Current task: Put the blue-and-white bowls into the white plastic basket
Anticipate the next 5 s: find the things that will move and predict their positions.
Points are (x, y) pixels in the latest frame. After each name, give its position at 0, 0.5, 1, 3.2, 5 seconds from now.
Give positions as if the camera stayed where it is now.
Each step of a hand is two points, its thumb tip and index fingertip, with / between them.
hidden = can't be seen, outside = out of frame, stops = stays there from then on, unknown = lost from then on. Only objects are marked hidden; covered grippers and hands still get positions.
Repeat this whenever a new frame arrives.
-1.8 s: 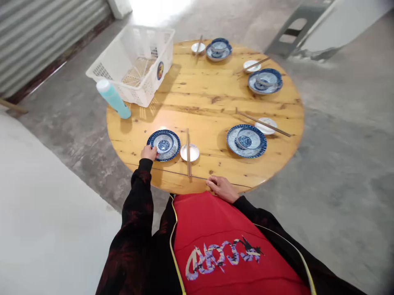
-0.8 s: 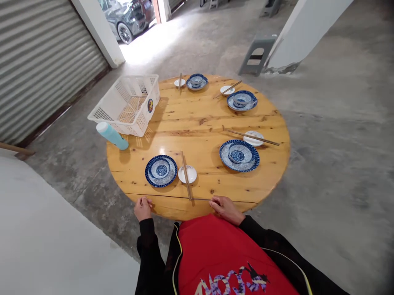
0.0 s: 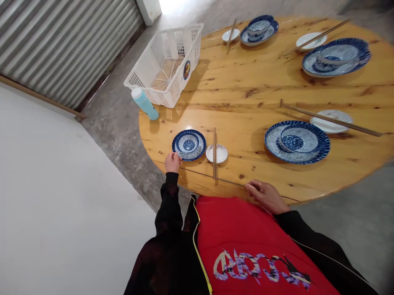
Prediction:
blue-and-white bowl: (188, 144) (189, 140) (200, 132) (309, 134) (336, 53)
left hand: (177, 153)/(179, 155) (186, 138)/(183, 140) (193, 135)/(193, 140) (296, 135)/(289, 135) unknown
right hand: (245, 185)/(250, 193) (248, 187)/(252, 195) (279, 183)/(279, 191) (337, 127)/(338, 137) (364, 30)/(359, 39)

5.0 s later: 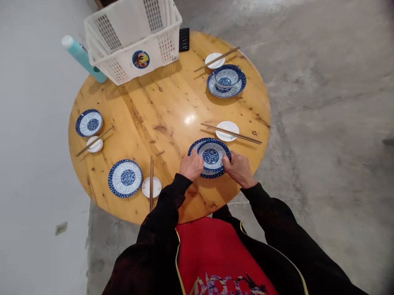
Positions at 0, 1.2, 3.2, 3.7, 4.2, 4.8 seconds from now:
blue-and-white bowl: (211, 154) (208, 156) (230, 72) (229, 77) (228, 78) (258, 42)
right hand: (224, 156)/(224, 159) (217, 155)/(215, 155) (240, 62)/(237, 67) (237, 68)/(228, 70) (233, 69)/(228, 76) (264, 29)/(255, 42)

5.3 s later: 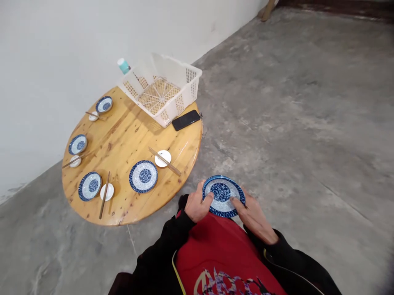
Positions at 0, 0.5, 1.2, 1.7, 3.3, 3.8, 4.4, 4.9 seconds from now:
blue-and-white bowl: (223, 195) (209, 155) (160, 78) (148, 85) (141, 92) (143, 96) (143, 96) hidden
blue-and-white bowl: hidden hidden (148, 88) (151, 91) (143, 96) (145, 100) (145, 100) hidden
blue-and-white bowl: hidden hidden (146, 89) (151, 92) (144, 97) (146, 101) (146, 101) hidden
blue-and-white bowl: hidden hidden (144, 91) (151, 93) (144, 98) (147, 103) (147, 103) hidden
left hand: (210, 193)/(208, 182) (196, 155)/(192, 149) (143, 98)/(141, 97) (138, 175)/(140, 183) (160, 171)/(165, 180) (170, 179)/(173, 182) (178, 277)/(183, 269) (154, 275)/(159, 266)

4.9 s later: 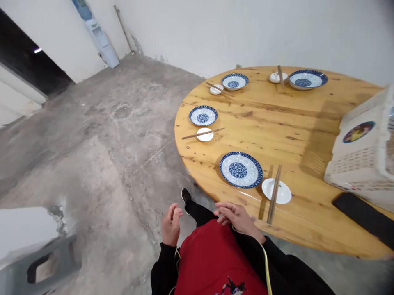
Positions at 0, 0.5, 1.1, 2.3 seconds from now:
left hand: (176, 207)/(177, 205) (153, 160)/(154, 165) (141, 120)/(143, 126) (177, 69)/(177, 76)
right hand: (217, 207)/(216, 207) (180, 156)/(179, 159) (152, 118)/(153, 123) (186, 62)/(185, 69)

